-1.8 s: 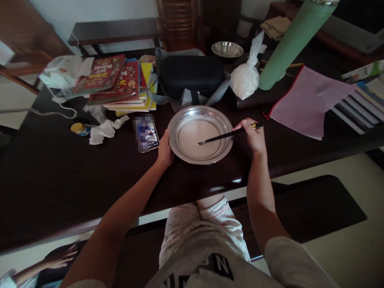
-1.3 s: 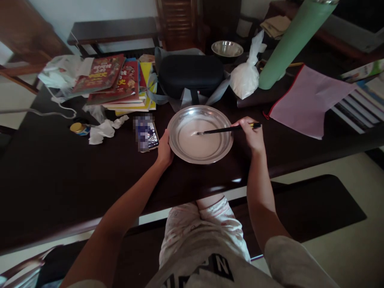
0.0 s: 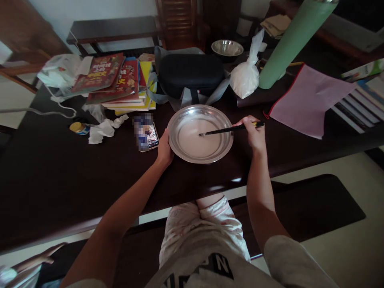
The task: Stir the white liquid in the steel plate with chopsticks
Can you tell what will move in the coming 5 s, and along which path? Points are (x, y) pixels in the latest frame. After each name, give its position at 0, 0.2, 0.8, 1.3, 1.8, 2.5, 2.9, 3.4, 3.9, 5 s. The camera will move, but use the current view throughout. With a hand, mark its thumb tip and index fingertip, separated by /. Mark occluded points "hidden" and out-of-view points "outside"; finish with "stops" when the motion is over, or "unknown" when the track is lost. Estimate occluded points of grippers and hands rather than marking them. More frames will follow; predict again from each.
pair of black chopsticks: (232, 129) (226, 132) (225, 133) (233, 130) (225, 132) (226, 130) (230, 129) (227, 133) (229, 130) (231, 132)
left hand: (168, 126)/(176, 129) (168, 126)/(176, 128) (169, 126)/(176, 128) (169, 126)/(176, 128) (169, 125)/(176, 128) (168, 126)/(176, 129) (169, 125)/(176, 129) (169, 126)/(175, 129) (168, 126)/(176, 129) (170, 157)/(172, 148)

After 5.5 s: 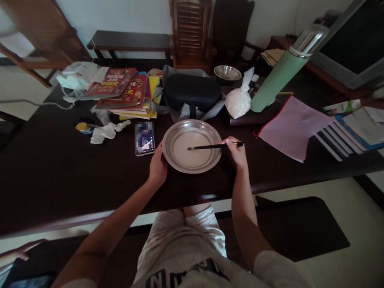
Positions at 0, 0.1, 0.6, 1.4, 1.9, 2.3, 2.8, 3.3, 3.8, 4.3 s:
left hand: (164, 146)/(169, 144) (167, 139)/(171, 143) (167, 138)/(173, 140) stops

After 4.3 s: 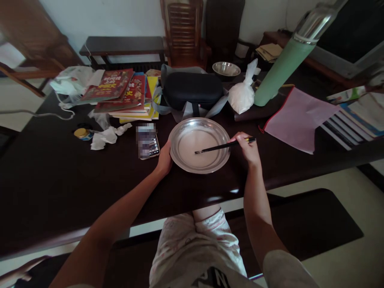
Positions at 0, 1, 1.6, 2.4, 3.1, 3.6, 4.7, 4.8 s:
left hand: (172, 137)/(179, 138) (172, 138)/(179, 143) (172, 137)/(179, 142) (172, 137)/(179, 139) (172, 138)/(179, 140) (172, 138)/(179, 140) (169, 141)/(171, 142) (169, 140)/(172, 141)

